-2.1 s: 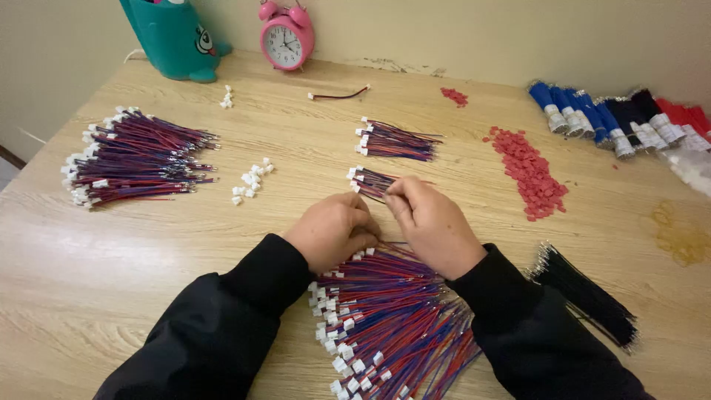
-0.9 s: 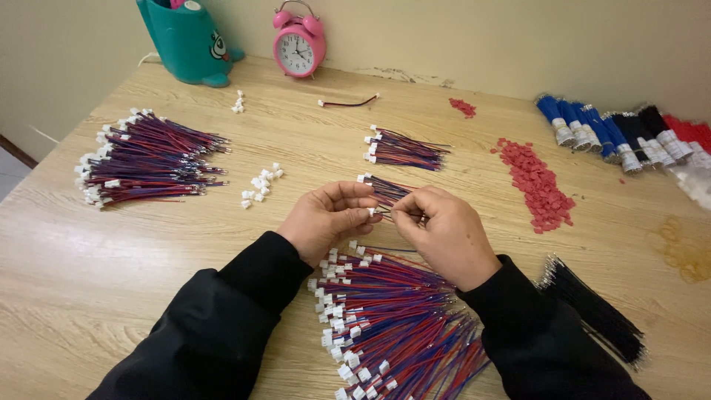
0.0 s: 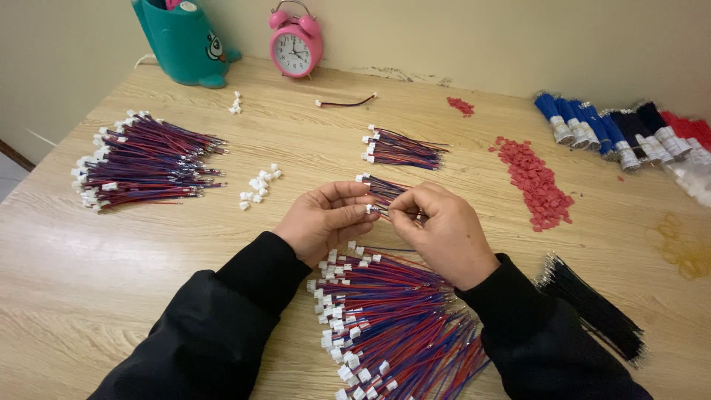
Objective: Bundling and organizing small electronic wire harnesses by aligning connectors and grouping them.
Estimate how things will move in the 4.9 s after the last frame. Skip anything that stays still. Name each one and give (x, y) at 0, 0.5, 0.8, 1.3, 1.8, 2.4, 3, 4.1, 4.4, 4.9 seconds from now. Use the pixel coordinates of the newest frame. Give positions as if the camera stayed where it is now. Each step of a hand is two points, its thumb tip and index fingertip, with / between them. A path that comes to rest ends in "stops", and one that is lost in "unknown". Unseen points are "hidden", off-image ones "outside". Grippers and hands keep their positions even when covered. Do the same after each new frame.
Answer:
red and blue wire harness with white connector: (382, 211) (382, 211) (383, 213) (381, 212) (381, 212) (379, 211) (373, 188) hidden hidden hidden
small bunch of black wires: hidden hidden hidden hidden hidden hidden hidden hidden (585, 287) (676, 251)
left hand: (366, 211)/(367, 192) (365, 211)/(367, 190) (367, 212)/(368, 192) (369, 213)/(370, 192) (372, 210)/(372, 194) (373, 210)/(373, 190) (346, 191)/(345, 168) (348, 209)/(354, 203) stops
right hand: (393, 214)/(393, 213) (392, 213)/(393, 213) (393, 216)/(394, 215) (388, 213)/(388, 212) (389, 211)/(387, 209) (388, 210)/(388, 210) (374, 187)/(377, 183) (568, 301)/(580, 287) (580, 291)/(598, 295) (669, 258)/(653, 253)

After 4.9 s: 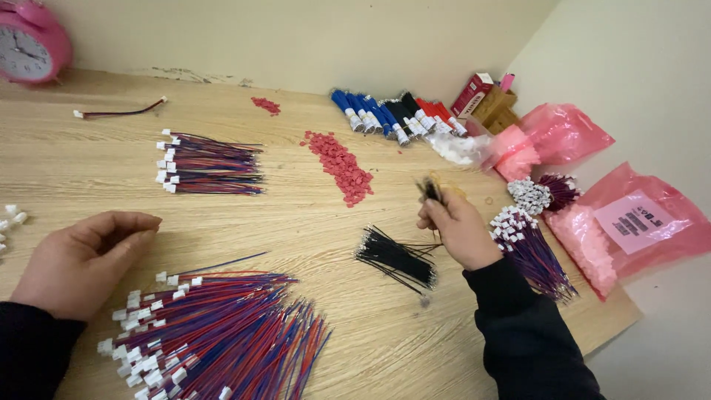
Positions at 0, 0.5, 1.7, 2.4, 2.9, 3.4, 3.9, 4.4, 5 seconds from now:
small bunch of black wires: (432, 197) (460, 207) (496, 231) (320, 229) (279, 220) (239, 212) (233, 213) (232, 214) (237, 210)
red and blue wire harness with white connector: (211, 267) (211, 267) (211, 267) (211, 267) (211, 267) (211, 267) (210, 252) (201, 227) (196, 225)
left hand: (147, 240)/(156, 229) (145, 237)/(154, 226) (395, 261)/(396, 249) (203, 256)/(207, 222) (222, 206)/(241, 190) (162, 288)/(169, 271) (166, 256)/(166, 249) (203, 227)/(203, 217) (193, 230)/(193, 207)
right hand: (429, 203)/(422, 202) (463, 196)/(454, 200) (500, 218)/(486, 214) (315, 233)/(300, 233) (209, 247)/(218, 263) (224, 218)/(226, 221) (205, 214)/(205, 220) (214, 224)/(217, 226) (221, 222)/(219, 217)

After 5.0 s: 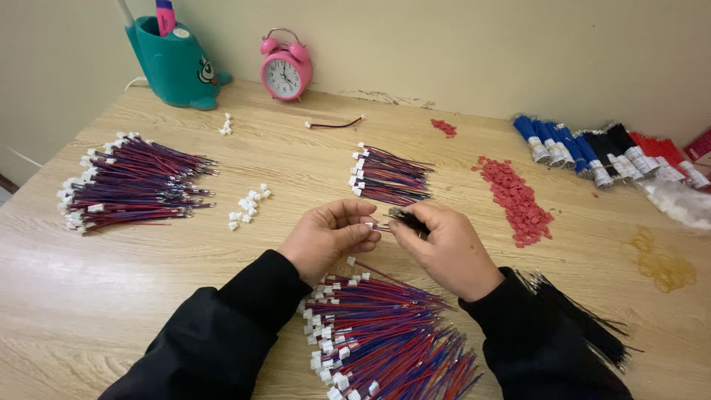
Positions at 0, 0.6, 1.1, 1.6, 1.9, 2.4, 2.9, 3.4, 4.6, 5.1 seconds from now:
small bunch of black wires: (412, 222) (409, 225) (404, 228) (466, 189) (432, 198) (406, 230) (405, 232) (412, 223) (406, 228) (463, 197)
red and blue wire harness with white connector: (382, 228) (384, 229) (382, 230) (386, 221) (385, 209) (385, 209) (385, 209) (385, 209) hidden hidden
red and blue wire harness with white connector: (383, 274) (383, 274) (383, 274) (383, 274) (383, 274) (391, 261) (384, 240) (382, 230) (383, 233) (391, 223)
left hand: (370, 230)/(373, 210) (372, 231)/(375, 211) (376, 231)/(377, 212) (355, 213)/(356, 195) (353, 235)/(366, 214) (360, 248)/(365, 238) (375, 239)/(377, 231) (369, 229)/(375, 215) (377, 236)/(378, 215) (362, 213)/(362, 196)
right hand: (397, 230)/(395, 225) (392, 229)/(397, 229) (389, 231)/(394, 232) (450, 189)/(449, 194) (421, 202)/(417, 199) (387, 230)/(391, 242) (388, 237)/(386, 237) (395, 232)/(393, 228) (391, 228)/(395, 238) (448, 197)/(452, 213)

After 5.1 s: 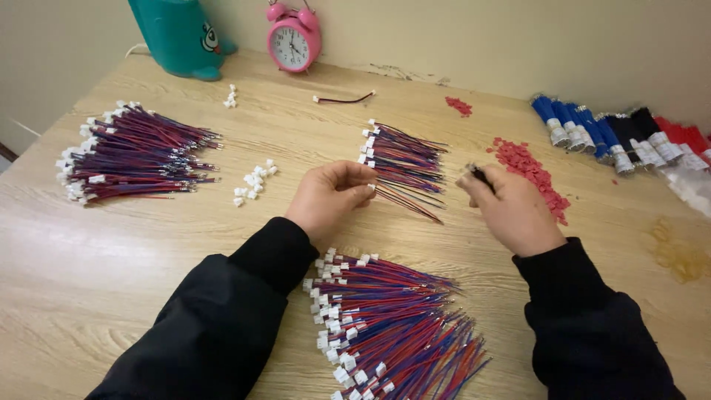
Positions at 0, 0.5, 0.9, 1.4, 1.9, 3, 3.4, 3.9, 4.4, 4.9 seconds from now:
small bunch of black wires: (480, 178) (435, 199) (424, 211) (419, 219) (421, 206) (428, 204) (427, 204) (427, 204) (424, 206) (459, 183)
red and blue wire harness with white connector: hidden (400, 268) (396, 263) (416, 244) (398, 216) (395, 210) (396, 209) (396, 209) (397, 209) (399, 196)
left hand: (372, 192)/(373, 174) (378, 258)/(381, 253) (381, 263)/(385, 252) (391, 219)/(391, 212) (389, 211)/(389, 209) (382, 203)/(390, 198) (383, 202)/(391, 199) (384, 201)/(391, 198) (389, 203)/(394, 202) (358, 184)/(360, 176)
right hand: (465, 177)/(468, 194) (417, 194)/(421, 206) (403, 211)/(404, 224) (399, 223)/(401, 228) (404, 213)/(401, 211) (408, 208)/(406, 207) (407, 209)/(406, 206) (405, 211)/(405, 207) (403, 213)/(404, 211) (446, 185)/(444, 194)

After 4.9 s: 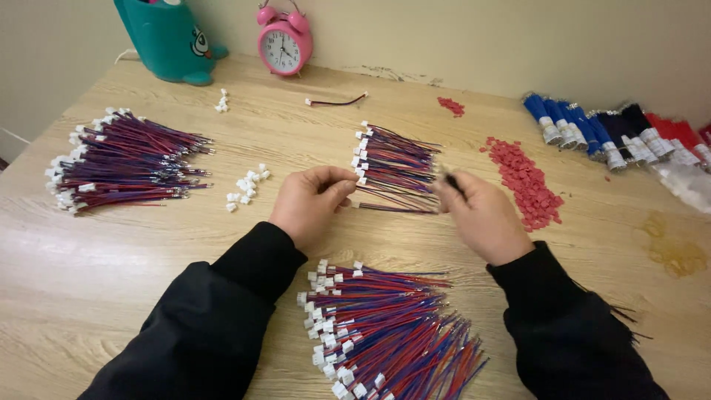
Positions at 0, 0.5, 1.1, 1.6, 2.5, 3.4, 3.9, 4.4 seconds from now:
small bunch of black wires: (453, 183) (422, 200) (409, 217) (407, 218) (414, 209) (411, 211) (413, 212) (409, 222)
red and blue wire harness with white connector: hidden (395, 268) (383, 219) (383, 219) (384, 211) (385, 213) (386, 218) (381, 217)
red and blue wire harness with white connector: hidden hidden (376, 224) (385, 236) (396, 231) stops
left hand: (352, 185)/(354, 178) (360, 266)/(365, 259) (371, 230)/(380, 220) (384, 220)/(384, 208) (375, 214)/(379, 197) (380, 219)/(381, 200) (381, 222)/(386, 209) (377, 219)/(380, 204)
right hand: (440, 185)/(438, 194) (408, 198)/(406, 208) (393, 220)/(386, 223) (390, 221)/(388, 227) (395, 216)/(393, 212) (396, 219)/(400, 218) (397, 213)/(397, 218) (390, 233)/(393, 222)

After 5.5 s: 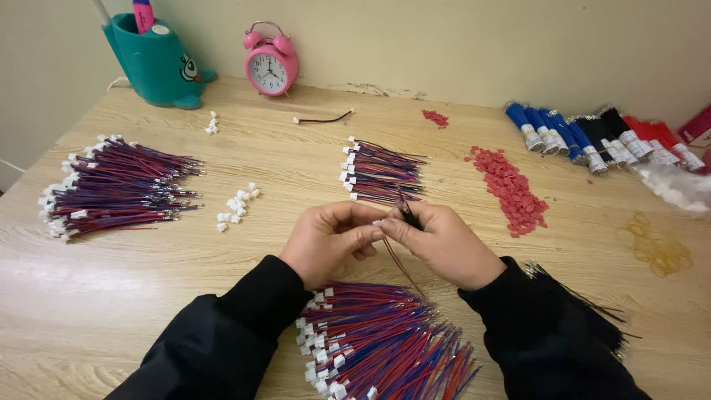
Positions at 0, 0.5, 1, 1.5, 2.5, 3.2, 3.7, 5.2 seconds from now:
red and blue wire harness with white connector: (397, 259) (403, 248) (401, 248) (400, 248) (380, 229) hidden hidden hidden
left hand: (384, 235)/(384, 216) (368, 221)/(373, 214) (372, 219)/(373, 218) (371, 221)/(372, 215) (365, 221)/(371, 211) (369, 225)/(374, 213) (370, 224)/(375, 212) (416, 227)/(425, 192)

